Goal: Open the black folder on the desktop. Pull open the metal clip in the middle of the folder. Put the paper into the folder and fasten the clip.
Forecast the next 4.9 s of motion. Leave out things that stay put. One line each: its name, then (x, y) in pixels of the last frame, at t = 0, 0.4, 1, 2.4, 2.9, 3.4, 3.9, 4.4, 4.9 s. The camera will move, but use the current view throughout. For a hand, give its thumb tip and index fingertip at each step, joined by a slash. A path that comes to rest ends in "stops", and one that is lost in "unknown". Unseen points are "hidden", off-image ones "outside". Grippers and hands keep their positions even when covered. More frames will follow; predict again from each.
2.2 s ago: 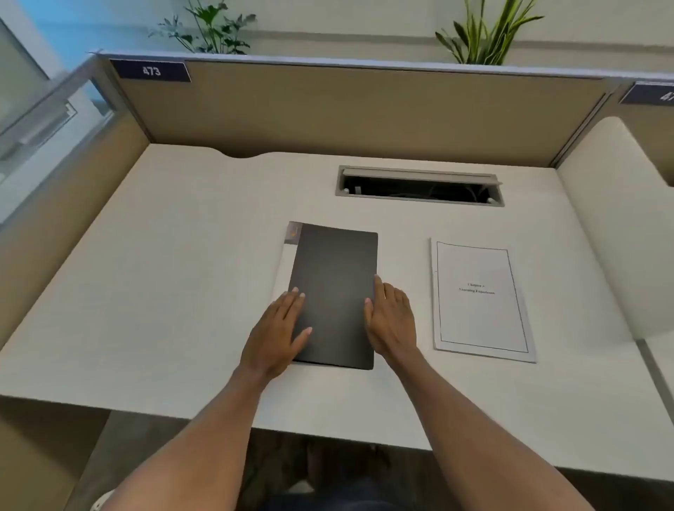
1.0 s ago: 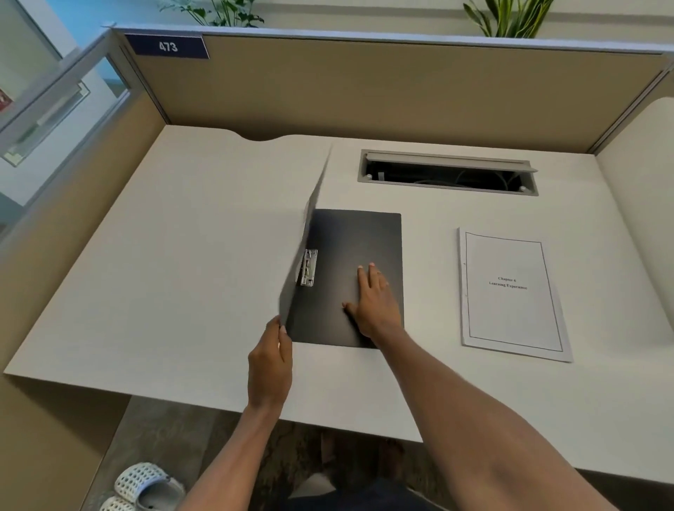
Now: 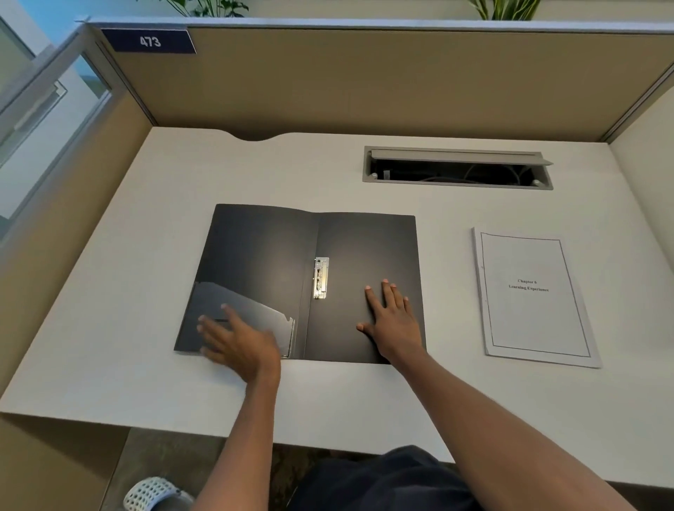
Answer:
left hand: (263, 334)/(226, 310) (328, 313)/(284, 282) (330, 316)/(286, 284) (330, 316)/(286, 283) (328, 310)/(285, 283) (366, 298)/(340, 274) (481, 304)/(457, 281) (503, 304)/(486, 299) (508, 298)/(480, 298)
right hand: (360, 319)/(371, 283) (357, 321)/(370, 283) (312, 290)/(352, 264) (327, 246)/(321, 249) (327, 239)/(326, 241) (386, 254)/(391, 246) (530, 281)/(533, 274) (580, 297)/(594, 292) (557, 307)/(580, 299)

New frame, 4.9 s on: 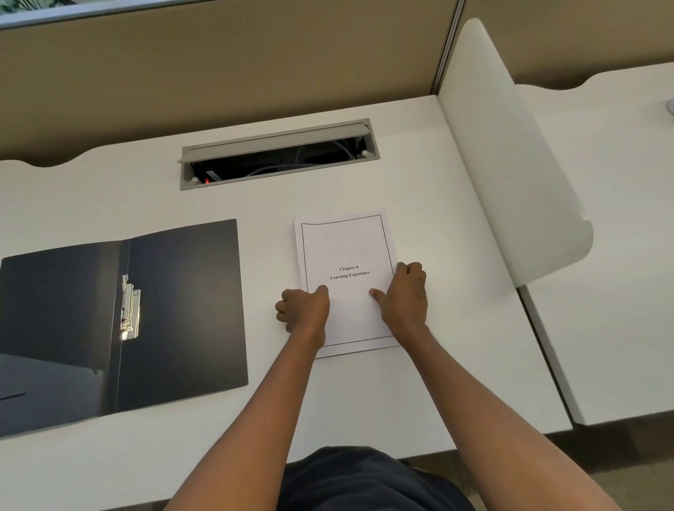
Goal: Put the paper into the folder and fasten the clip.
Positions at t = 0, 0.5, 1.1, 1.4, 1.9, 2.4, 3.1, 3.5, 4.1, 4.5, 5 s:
white printed paper stack: (350, 281) (350, 281) (324, 283) (267, 288) (198, 308) (195, 305) (177, 312) (173, 313) (183, 312) stops
left hand: (320, 294)/(301, 297) (306, 303)/(305, 298) (278, 309)/(273, 303) (220, 317)/(219, 311) (135, 334)/(135, 328) (112, 317)/(105, 294) (108, 316)/(110, 293) (97, 281)/(109, 272) (127, 256)/(135, 263) (124, 259)/(135, 255) (122, 261)/(133, 258)
right hand: (375, 290)/(397, 276) (374, 289)/(397, 275) (363, 268)/(376, 262) (310, 285)/(309, 299) (239, 305)/(231, 312) (228, 304)/(230, 301) (211, 308)/(211, 312) (210, 297)/(216, 310) (222, 304)/(232, 294) (215, 313)/(224, 293) (205, 325)/(230, 294)

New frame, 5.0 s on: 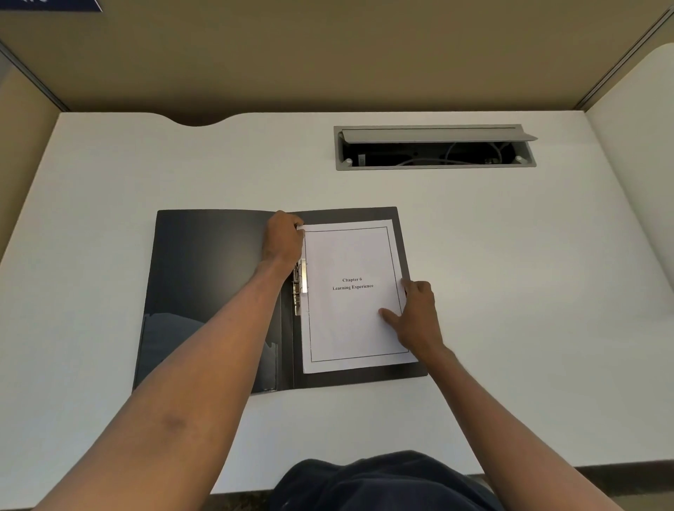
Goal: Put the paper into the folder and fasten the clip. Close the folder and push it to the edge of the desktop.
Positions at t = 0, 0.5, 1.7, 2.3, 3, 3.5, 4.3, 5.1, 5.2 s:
black folder: (288, 297) (288, 297) (288, 297) (288, 297) (288, 297) (288, 297) (285, 296) (315, 308) (336, 312)
left hand: (293, 234)/(305, 233) (292, 229)/(292, 235) (295, 304)/(290, 303) (301, 310)/(284, 318) (299, 311)/(288, 317) (277, 303)/(271, 306) (163, 282)/(138, 287) (251, 217)/(259, 232) (269, 218)/(281, 234)
right hand: (383, 310)/(404, 282) (378, 316)/(394, 281) (379, 314)/(395, 280) (379, 314)/(394, 281) (379, 315)/(395, 281) (372, 313)/(393, 280) (327, 353)/(332, 320) (288, 258)/(304, 221) (286, 261)/(306, 217)

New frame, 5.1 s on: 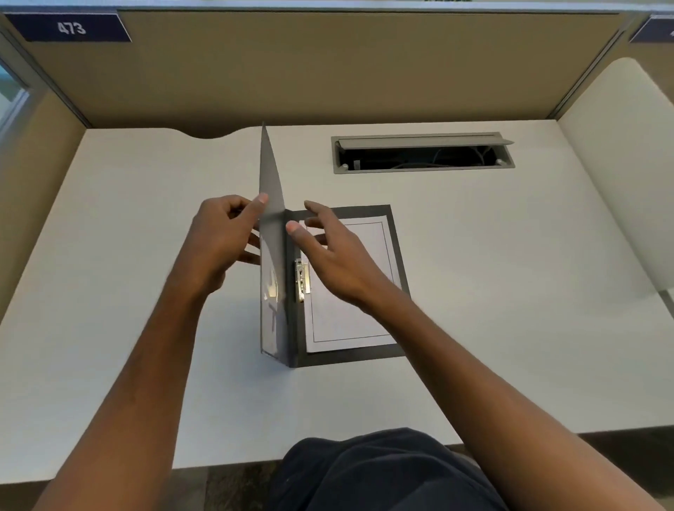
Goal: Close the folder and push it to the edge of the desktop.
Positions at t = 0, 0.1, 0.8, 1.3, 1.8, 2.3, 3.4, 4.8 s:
black folder: (316, 282) (336, 286) (357, 277) (356, 282) (352, 285) (353, 282) (305, 258) (276, 187)
left hand: (261, 194)/(267, 212) (276, 195)/(286, 213) (371, 291)/(356, 251) (373, 302)/(361, 267) (322, 286)/(294, 262) (316, 275)/(307, 262) (257, 253)/(250, 246) (238, 178)/(227, 182)
right hand: (293, 223)/(306, 199) (291, 227)/(308, 195) (403, 269)/(403, 246) (380, 300)/(397, 273) (378, 304)/(393, 272) (380, 303)/(394, 272) (332, 253)/(352, 232) (301, 184)/(321, 171)

